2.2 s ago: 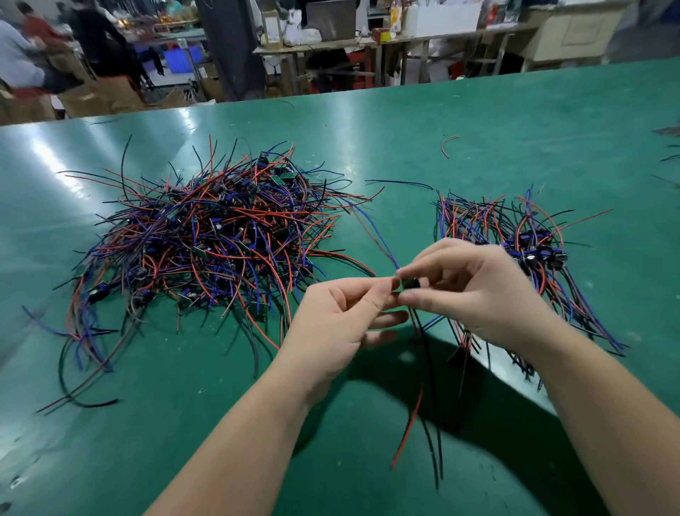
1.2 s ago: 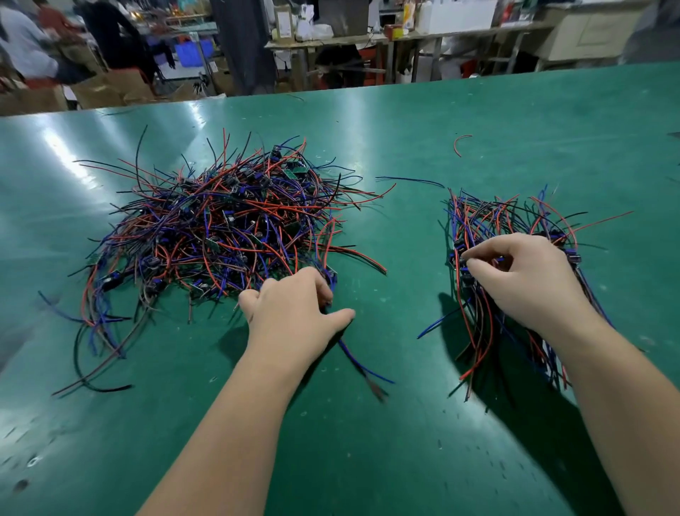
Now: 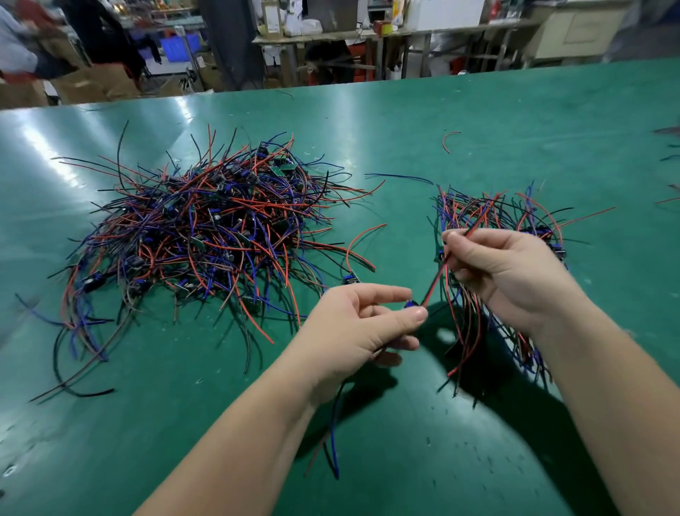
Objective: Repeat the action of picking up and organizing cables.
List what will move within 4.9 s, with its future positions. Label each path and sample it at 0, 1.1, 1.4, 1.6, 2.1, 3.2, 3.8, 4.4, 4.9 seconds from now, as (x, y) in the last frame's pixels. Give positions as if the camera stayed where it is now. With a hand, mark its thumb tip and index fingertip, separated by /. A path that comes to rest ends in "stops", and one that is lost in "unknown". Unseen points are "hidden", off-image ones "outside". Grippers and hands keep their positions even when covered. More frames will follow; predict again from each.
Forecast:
red, blue and black wired module: (410, 309) (433, 271) (429, 302) (420, 331) (411, 321) (493, 275) hidden hidden hidden
red, blue and black wired module: (350, 280) (350, 280) (350, 280) (350, 280) (350, 280) (370, 275) (424, 280) (430, 247) (439, 46)
left hand: (425, 313)/(417, 295) (433, 317)/(423, 283) (434, 302)/(417, 281) (430, 329)/(421, 312) (419, 311)/(416, 298) (367, 286)/(370, 289) (418, 304)/(422, 299) (412, 291)/(403, 301) (357, 260)/(354, 279)
right hand: (447, 241)/(442, 243) (438, 250)/(424, 254) (416, 290)/(421, 277) (438, 254)/(444, 250) (478, 226)/(484, 220) (483, 276)/(498, 274) (420, 247)/(398, 269) (454, 234)/(449, 227) (444, 33)/(456, 19)

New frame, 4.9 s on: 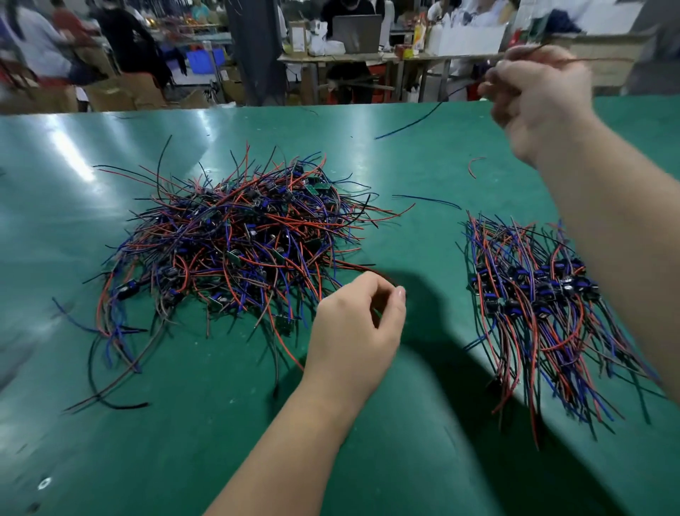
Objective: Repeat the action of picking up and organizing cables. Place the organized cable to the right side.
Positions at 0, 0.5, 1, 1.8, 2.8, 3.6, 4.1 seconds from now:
red, blue and black wired module: (487, 81) (455, 200) (445, 202) (466, 202) stops
red, blue and black wired module: hidden hidden (315, 296) (359, 282) (456, 340) (474, 383) (437, 307)
left hand: (401, 287)/(398, 306) (396, 301)/(393, 293) (359, 310)/(338, 301) (475, 360)/(489, 330) (481, 345)/(469, 362) (492, 401)/(476, 361) (499, 337)/(457, 314)
right hand: (493, 69)/(507, 56) (472, 224)/(448, 202) (442, 237)/(418, 203) (427, 308)/(410, 302) (445, 318)/(423, 328) (511, 243)/(554, 260) (461, 287)/(457, 297)

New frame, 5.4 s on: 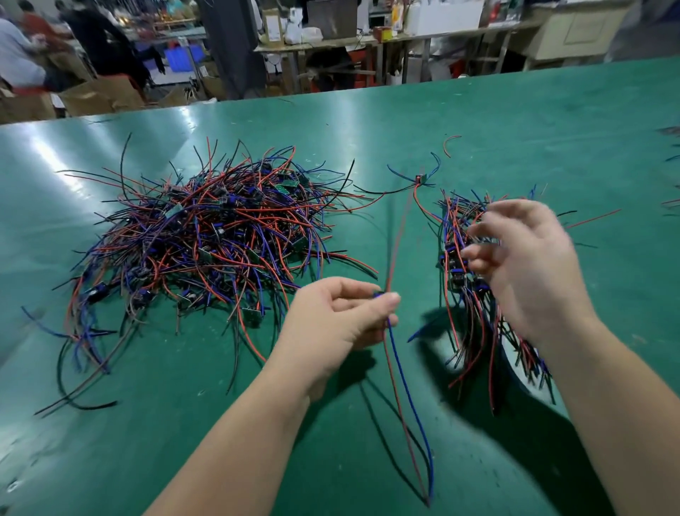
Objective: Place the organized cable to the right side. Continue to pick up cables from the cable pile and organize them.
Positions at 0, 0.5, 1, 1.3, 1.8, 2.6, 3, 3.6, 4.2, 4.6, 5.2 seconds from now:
red, blue and black wired module: (384, 299) (475, 226) (474, 260) (460, 264) hidden hidden hidden hidden hidden hidden hidden
red, blue and black wired module: hidden hidden hidden hidden (395, 248) (397, 294) (406, 311) (420, 361) (412, 378) (386, 275) (433, 292)
left hand: (403, 302)/(382, 294) (351, 278)/(357, 276) (325, 295)/(326, 277) (328, 279)/(326, 267) (443, 346)/(429, 369) (407, 299)/(427, 327) (418, 318)/(430, 343) (444, 354)/(440, 357) (435, 356)/(445, 346) (375, 273)/(367, 271) (406, 302)/(430, 280)
right hand: (482, 214)/(487, 207) (461, 237)/(464, 221) (471, 259)/(468, 245) (453, 262)/(441, 260) (416, 270)/(403, 263) (405, 294)/(383, 295) (408, 294)/(415, 298) (458, 237)/(466, 235) (495, 216)/(467, 241) (386, 324)/(379, 282) (430, 268)/(419, 262)

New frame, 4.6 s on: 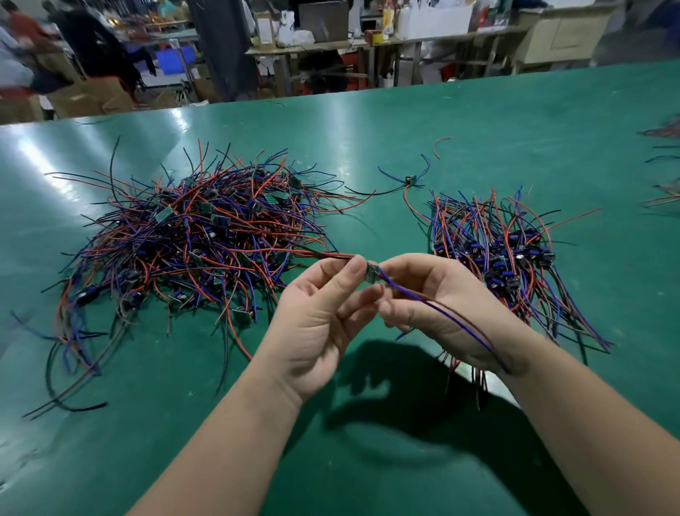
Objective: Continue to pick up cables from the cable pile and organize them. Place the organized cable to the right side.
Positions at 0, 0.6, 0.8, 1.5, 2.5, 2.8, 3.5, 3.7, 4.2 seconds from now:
red, blue and black wired module: (373, 272) (418, 288) (405, 312) (427, 383) (528, 257) (509, 259) (497, 261) hidden hidden
red, blue and black wired module: hidden hidden hidden hidden hidden hidden (271, 294) (274, 295) (368, 296)
left hand: (362, 270)/(355, 269) (393, 299)/(415, 277) (417, 313)/(407, 300) (448, 379)/(437, 367) (323, 289)/(325, 276) (319, 300)/(320, 289) (300, 288)/(273, 319) (292, 290)/(278, 317) (434, 345)/(416, 354)
right hand: (373, 320)/(366, 279) (416, 266)/(405, 260) (404, 289)/(394, 288) (534, 198)/(536, 198) (522, 262)/(523, 251) (510, 255)/(507, 258) (482, 251)/(474, 253) (468, 256)/(455, 257) (387, 293)/(379, 288)

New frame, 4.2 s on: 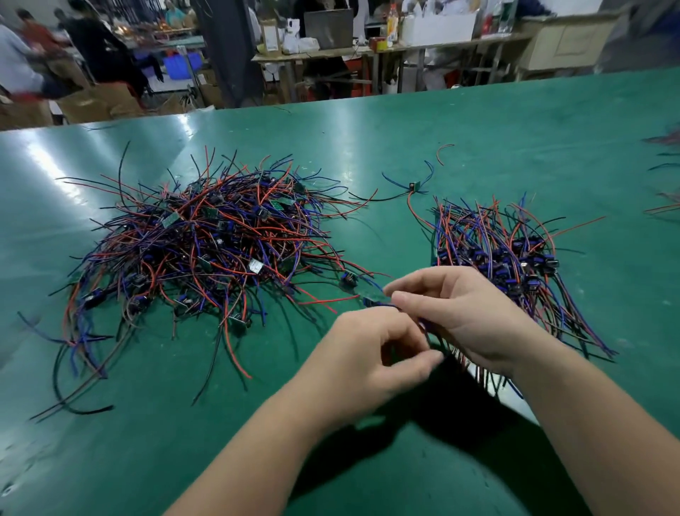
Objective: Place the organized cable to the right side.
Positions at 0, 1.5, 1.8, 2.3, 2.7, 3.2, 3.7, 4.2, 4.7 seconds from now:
red, blue and black wired module: (372, 303) (372, 309) (375, 314) (412, 313) (421, 353) (418, 384) (423, 384) (398, 287) (408, 322)
left hand: (438, 353)/(420, 362) (420, 310)/(370, 258) (429, 326)/(379, 260) (411, 303)/(407, 306) (434, 345)/(439, 348) (434, 367)/(444, 348) (424, 361)/(446, 351) (413, 308)/(383, 299) (421, 321)/(417, 312)
right hand: (391, 301)/(383, 295) (395, 307)/(379, 301) (397, 303)/(387, 295) (421, 296)/(408, 278) (461, 240)/(448, 238) (469, 228)/(446, 242) (480, 229)/(469, 215) (407, 279)/(395, 288) (409, 300)/(400, 294)

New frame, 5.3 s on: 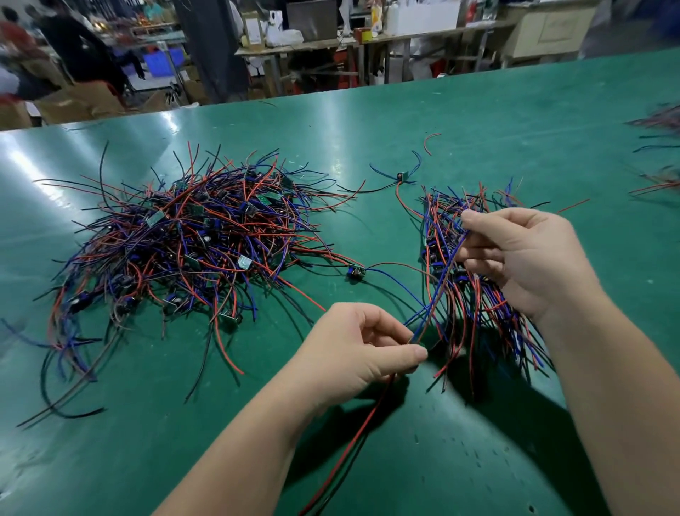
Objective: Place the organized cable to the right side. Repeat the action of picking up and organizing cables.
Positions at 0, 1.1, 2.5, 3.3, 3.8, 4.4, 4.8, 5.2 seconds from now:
red, blue and black wired module: (409, 349) (382, 296) hidden hidden hidden hidden hidden hidden
red, blue and black wired module: (355, 272) (355, 272) (355, 272) (304, 247) (396, 312) (403, 314) (411, 340) (408, 323)
left hand: (428, 356)/(413, 344) (380, 287)/(379, 291) (358, 278)/(370, 283) (327, 247)/(339, 226) (408, 338)/(414, 340) (421, 321)/(420, 341) (429, 356)/(426, 366) (417, 335)/(429, 320)
right hand: (459, 211)/(475, 224) (368, 315)/(371, 290) (423, 249)/(424, 267) (400, 281)/(360, 304) (389, 291)/(375, 308) (413, 256)/(415, 256) (457, 208)/(478, 209) (486, 193)/(443, 241)

